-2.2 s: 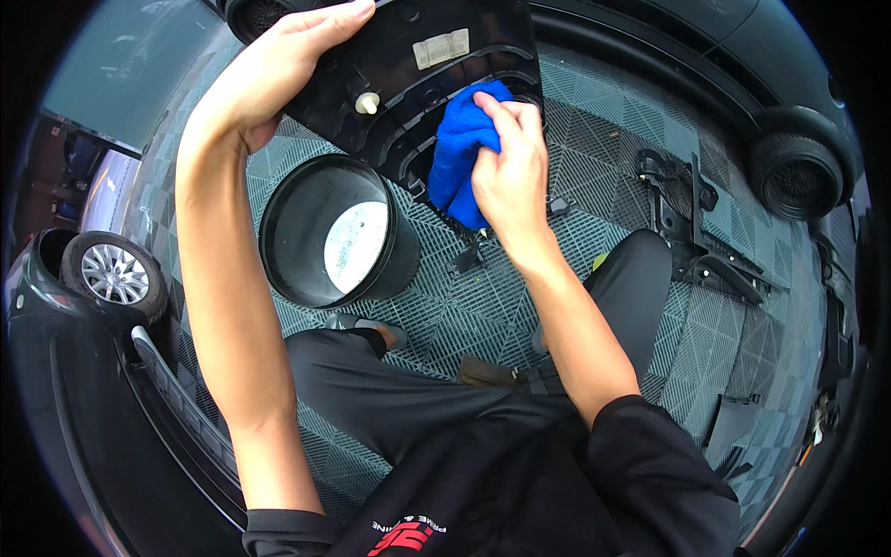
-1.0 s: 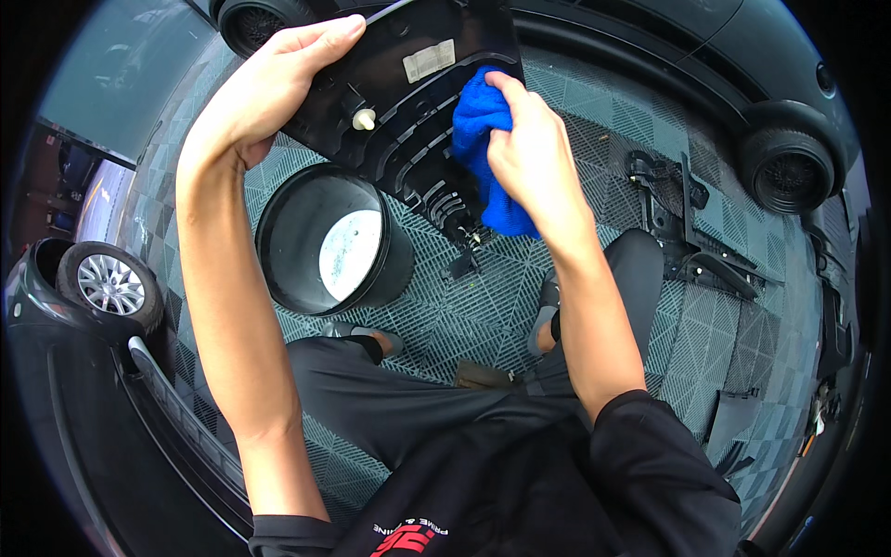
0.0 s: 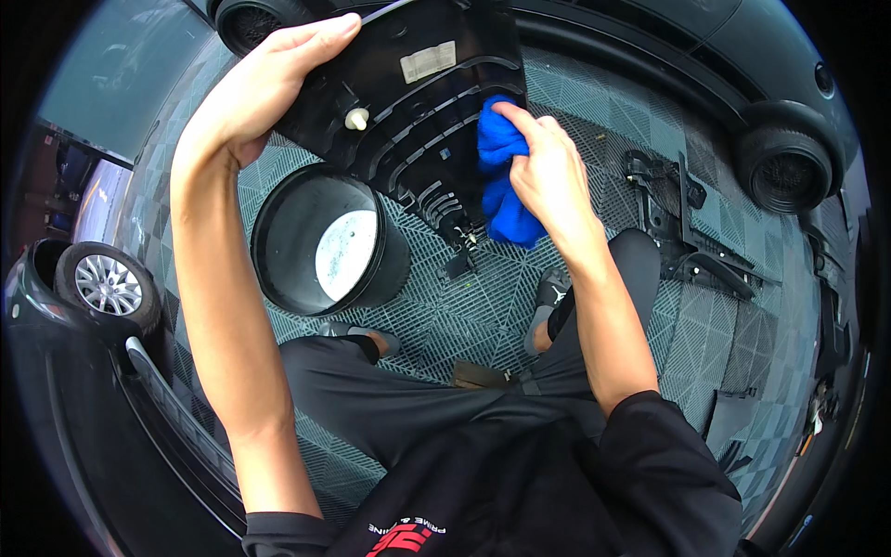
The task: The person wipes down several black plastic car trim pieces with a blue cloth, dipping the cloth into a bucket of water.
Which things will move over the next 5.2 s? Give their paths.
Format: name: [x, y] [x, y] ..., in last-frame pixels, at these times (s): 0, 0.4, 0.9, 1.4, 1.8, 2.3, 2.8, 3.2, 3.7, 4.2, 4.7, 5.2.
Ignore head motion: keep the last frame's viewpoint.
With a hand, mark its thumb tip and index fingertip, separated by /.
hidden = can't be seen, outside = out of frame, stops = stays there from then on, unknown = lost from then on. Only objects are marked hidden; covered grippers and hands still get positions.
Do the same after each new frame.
large black ribbed car trim panel: [415, 111] [413, 107] [406, 112] [406, 114] [393, 117] [399, 117] [407, 118] [405, 118] [389, 125] [371, 127] stops
blue microfiber cloth: [501, 170] [510, 205] [399, 188] [445, 151] [438, 134] [463, 156] [488, 143] [536, 173] [443, 212] [420, 222] [408, 234] [421, 239]
left hand: [345, 22]/[360, 31] [346, 3]/[348, 12] outside/[354, 4] [365, 8]/[344, 28] [327, 16]/[317, 26] [337, 14]/[327, 23] [351, 10]/[323, 35] [342, 9]/[315, 29] [334, 7]/[309, 15] [276, 10]/[275, 4] [267, 11]/[271, 4] [267, 14]/[272, 3]
right hand: [528, 155]/[506, 109] [523, 189]/[525, 142] [413, 197]/[388, 164] [454, 151]/[462, 104] [436, 146]/[460, 101] [479, 143]/[494, 103] [507, 141]/[492, 101] [544, 123]/[537, 84] [454, 217]/[452, 186] [428, 239]/[416, 208] [418, 254]/[407, 224] [430, 252]/[430, 212]

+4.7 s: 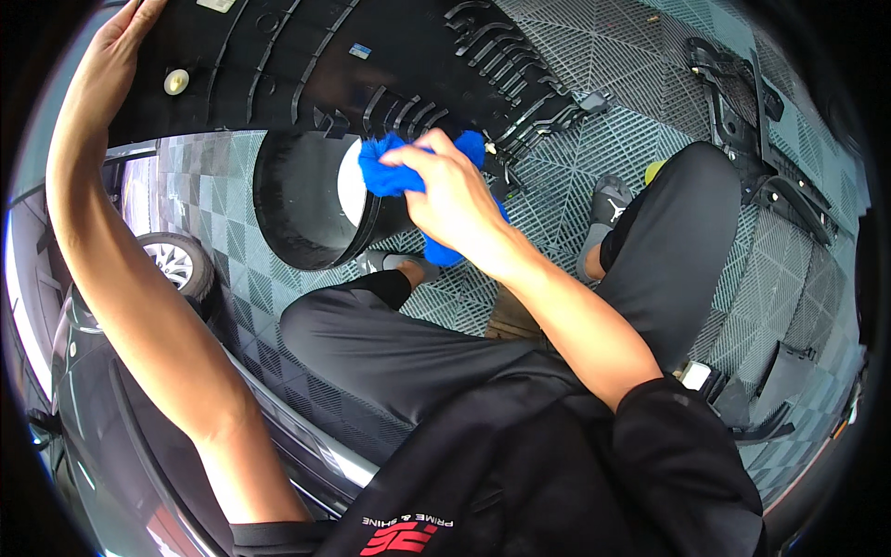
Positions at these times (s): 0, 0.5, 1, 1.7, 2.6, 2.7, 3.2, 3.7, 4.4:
blue microfiber cloth: [397, 170] [426, 166] [425, 166] [428, 145] [452, 83] [456, 89] [489, 57] [452, 132] [519, 93]
left hand: [138, 18]/[151, 1] [139, 20]/[152, 0] [143, 19]/[156, 0] [151, 10]/outside [164, 1]/[181, 3] outside outside outside [159, 4]/[178, 7]
right hand: [414, 192]/[394, 158] [440, 179]/[432, 131] [436, 168]/[420, 127] [435, 158]/[426, 119] [472, 73]/[474, 21] [480, 77]/[470, 27] [523, 69]/[494, 22] [482, 131]/[464, 93] [540, 104]/[555, 55]

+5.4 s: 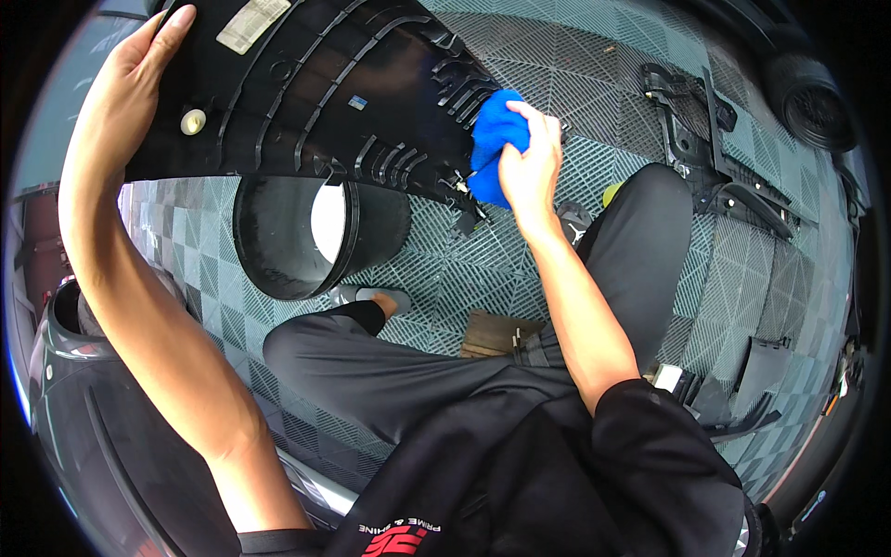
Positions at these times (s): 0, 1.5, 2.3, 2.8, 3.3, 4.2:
large black ribbed car trim panel: [327, 95] [330, 97] [331, 95] [337, 93] [316, 95] [358, 86]
blue microfiber cloth: [493, 142] [507, 147] [505, 141] [478, 141] [534, 154] hidden
left hand: [180, 26]/[186, 30] [184, 24]/[188, 27] [184, 21]/[189, 19] [174, 26]/[182, 18] [195, 11]/[202, 29] [332, 110]/[334, 100]
right hand: [513, 146]/[510, 104] [522, 146]/[543, 113] [524, 129]/[547, 116] [490, 124]/[489, 86] [566, 139]/[572, 90] unknown

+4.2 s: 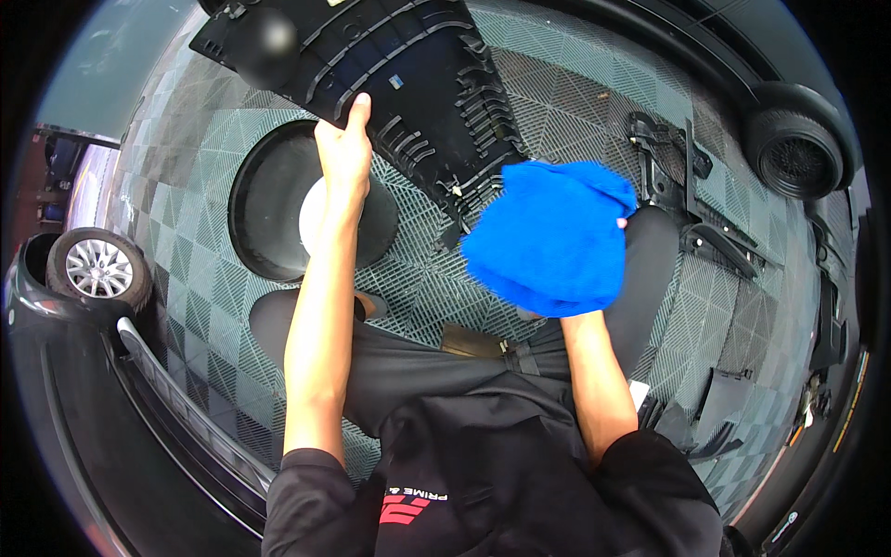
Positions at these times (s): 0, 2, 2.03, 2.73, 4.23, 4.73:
large black ribbed car trim panel: [390, 81] [249, 117] [245, 107] [263, 181] [278, 196] [278, 196]
blue microfiber cloth: hidden outside [402, 2] [308, 118] [486, 207] [469, 217]
left hand: [363, 96]/[364, 89] [120, 190]/[134, 165] [114, 182]/[128, 156] [227, 225]/[249, 204] [293, 228]/[260, 218] [428, 200]/[414, 197]

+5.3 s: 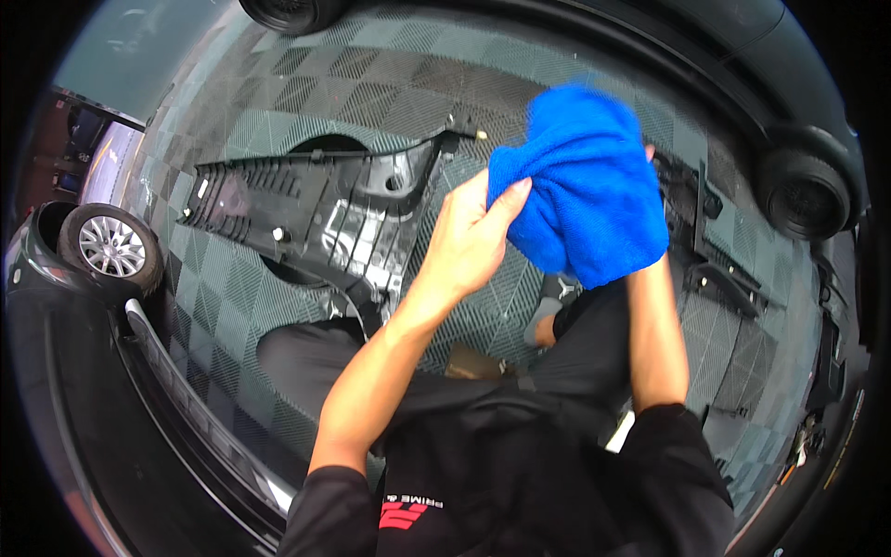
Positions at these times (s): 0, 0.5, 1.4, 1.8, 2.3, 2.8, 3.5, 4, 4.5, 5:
blue microfiber cloth: [582, 188] [504, 203] [375, 309] [507, 247] [448, 191] [431, 217] [417, 182] [465, 170] [436, 178] [448, 193]
left hand: [523, 187]/[533, 176] [393, 148]/[395, 163] [191, 303]/[172, 320] [508, 184]/[493, 163] [339, 186]/[299, 167] [337, 198]/[298, 174] [340, 197]/[301, 172] [343, 193]/[301, 170] unknown
right hand: [647, 151]/[585, 143] [644, 198]/[619, 189] [695, 274]/[753, 225] [561, 241]/[528, 191] [448, 177]/[461, 151] [436, 218]/[440, 193] [430, 193]/[413, 168] [477, 168]/[471, 130] [452, 185]/[426, 162] [454, 199]/[445, 161]

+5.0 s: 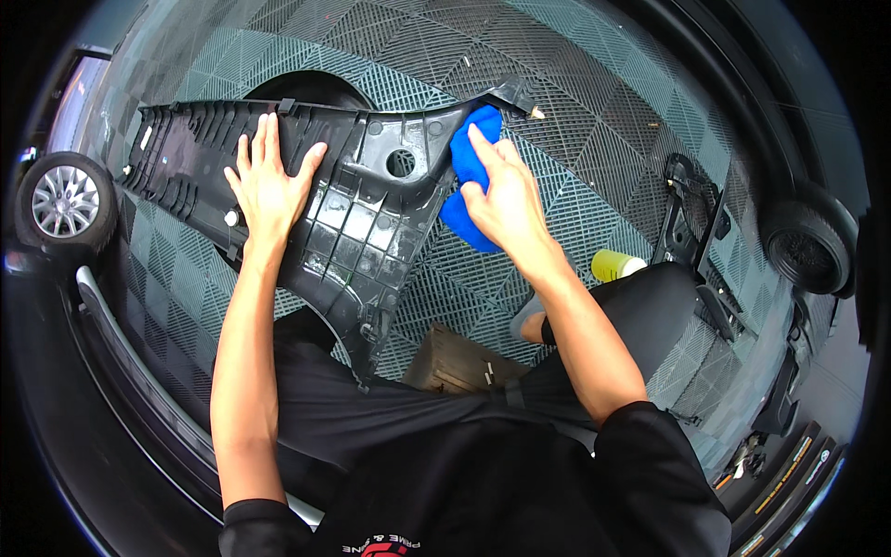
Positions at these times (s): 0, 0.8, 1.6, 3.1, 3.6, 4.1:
blue microfiber cloth: [469, 174] [495, 185] [475, 153] [460, 168] [452, 158] [460, 151]
right hand: [476, 185]/[472, 130] [516, 170]/[551, 137] [478, 160]/[506, 102] [460, 138]/[435, 103] [460, 159]/[436, 127] [465, 152]/[427, 121]

